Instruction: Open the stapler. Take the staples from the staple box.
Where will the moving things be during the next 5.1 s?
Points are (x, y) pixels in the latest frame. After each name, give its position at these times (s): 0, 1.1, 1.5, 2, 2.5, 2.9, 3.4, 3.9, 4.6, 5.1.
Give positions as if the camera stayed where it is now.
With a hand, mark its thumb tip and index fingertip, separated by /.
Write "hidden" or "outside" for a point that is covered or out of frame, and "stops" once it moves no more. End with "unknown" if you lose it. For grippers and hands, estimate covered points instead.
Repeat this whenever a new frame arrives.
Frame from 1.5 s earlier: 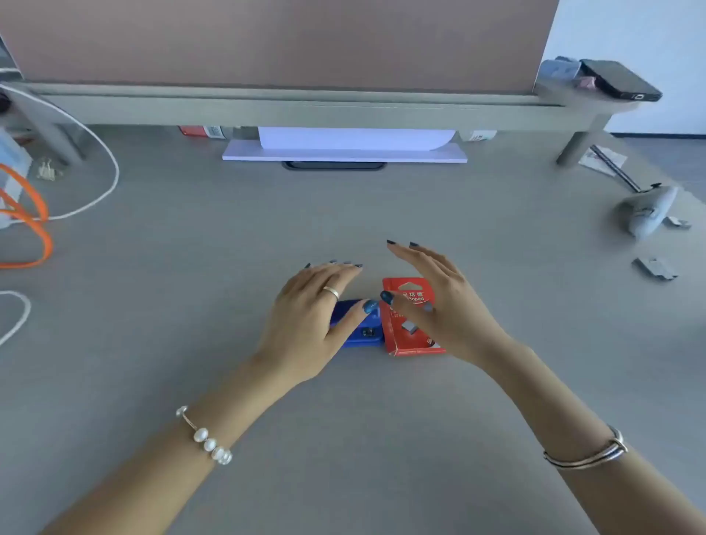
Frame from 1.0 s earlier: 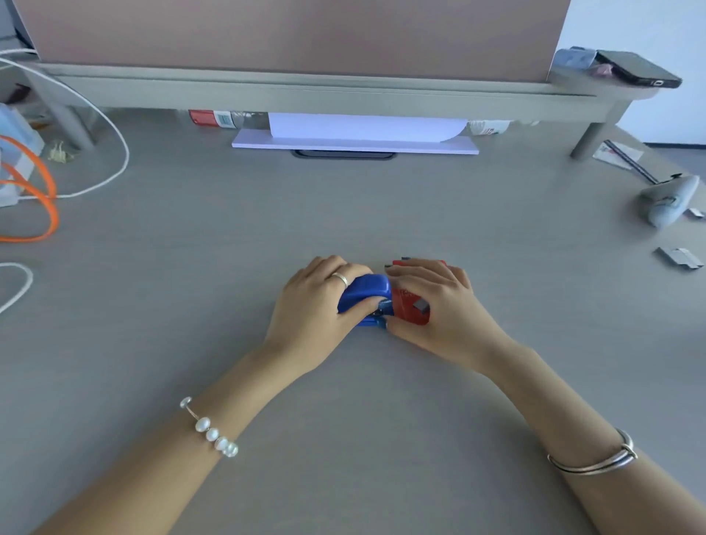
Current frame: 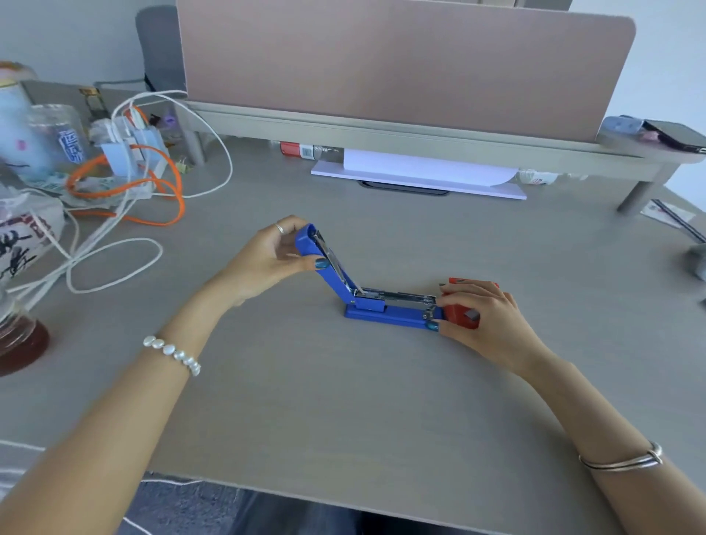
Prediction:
blue stapler: (375, 307) (361, 300) stops
red staple box: (468, 304) (479, 309) (489, 290) (456, 292) (451, 297) (453, 297) (459, 294) (458, 295) (455, 300) (460, 294)
small silver strip of staples: hidden hidden hidden hidden hidden hidden (451, 288) (434, 261) (441, 268) (426, 263)
left hand: (327, 264)/(319, 247) (390, 293)/(388, 265) (415, 297)/(425, 276) (435, 296)/(448, 286) (416, 275)/(433, 290) (446, 313)/(457, 300) (447, 290)/(457, 285) (445, 277)/(438, 263) (450, 307)/(443, 268) (444, 278)/(438, 265)
right hand: (434, 322)/(434, 301) (470, 340)/(466, 297) (498, 308)/(480, 286) (460, 316)/(452, 297) (456, 318)/(445, 300) (458, 319)/(447, 299) (459, 315)/(448, 297) (460, 316)/(450, 293) (462, 319)/(451, 301) (463, 311)/(453, 290)

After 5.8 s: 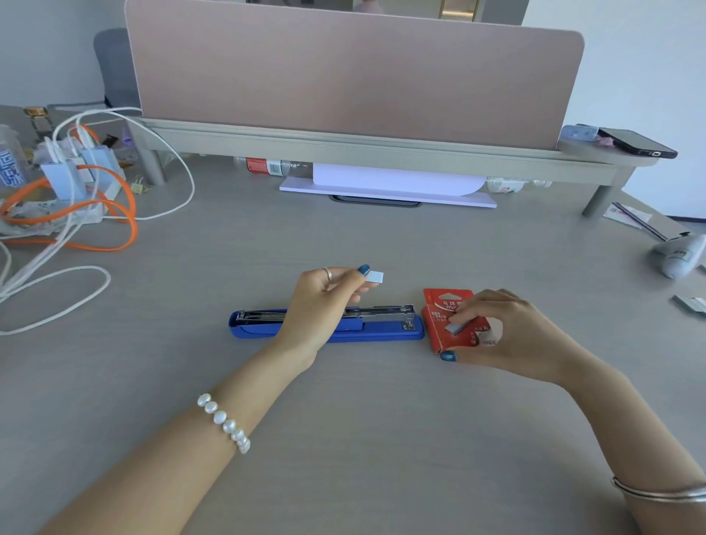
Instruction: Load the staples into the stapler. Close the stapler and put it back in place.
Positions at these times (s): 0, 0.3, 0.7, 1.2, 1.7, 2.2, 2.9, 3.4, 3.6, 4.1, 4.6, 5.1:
blue stapler: (351, 325) (351, 325) (351, 325) (358, 325) (359, 325) (351, 326) (374, 318) (379, 322) (378, 324) (378, 322) (377, 286) (375, 193)
red staple box: (455, 320) (447, 324) (447, 324) (447, 324) (447, 324) (447, 324) (447, 324) (447, 324) (447, 324) (457, 327) (448, 290) (429, 196)
small silver strip of staples: (374, 277) (399, 294) (408, 302) (401, 307) (395, 309) hidden hidden hidden hidden hidden hidden hidden
left hand: (365, 264)/(379, 275) (385, 285)/(405, 295) (384, 277)/(389, 296) (376, 321)/(382, 302) (377, 328)/(381, 296) (277, 338)/(306, 272) (395, 319)/(399, 292) (388, 319)/(392, 296) (388, 319)/(392, 296) (377, 333)/(386, 304) (372, 300)/(381, 276) (368, 208)/(373, 194)
right hand: (453, 361)/(451, 334) (424, 312)/(416, 289) (424, 304)/(407, 299) (420, 310)/(403, 304) (417, 318)/(405, 315) (428, 306)/(415, 311) (436, 308)/(407, 291) (423, 319)/(402, 309) (422, 323)/(402, 306) (458, 374)/(440, 308) (436, 339)/(435, 287) (416, 223)/(429, 197)

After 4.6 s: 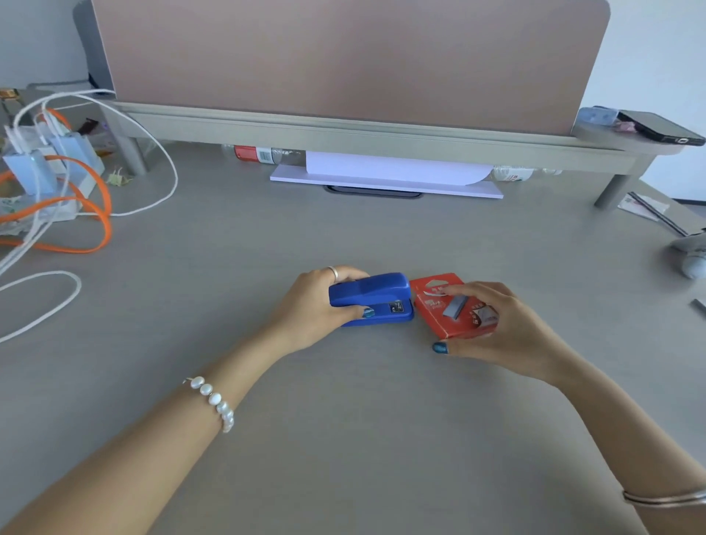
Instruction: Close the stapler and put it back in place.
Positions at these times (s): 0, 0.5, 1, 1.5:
blue stapler: (371, 300) (371, 192) (372, 193) (377, 190)
red staple box: (451, 308) (431, 191) (424, 193) (427, 188)
left hand: (367, 309)/(377, 284) (365, 202)/(370, 187) (369, 204)/(369, 190) (379, 199)/(377, 172)
right hand: (437, 354)/(437, 296) (417, 218)/(431, 189) (406, 216)/(425, 191) (412, 205)/(432, 175)

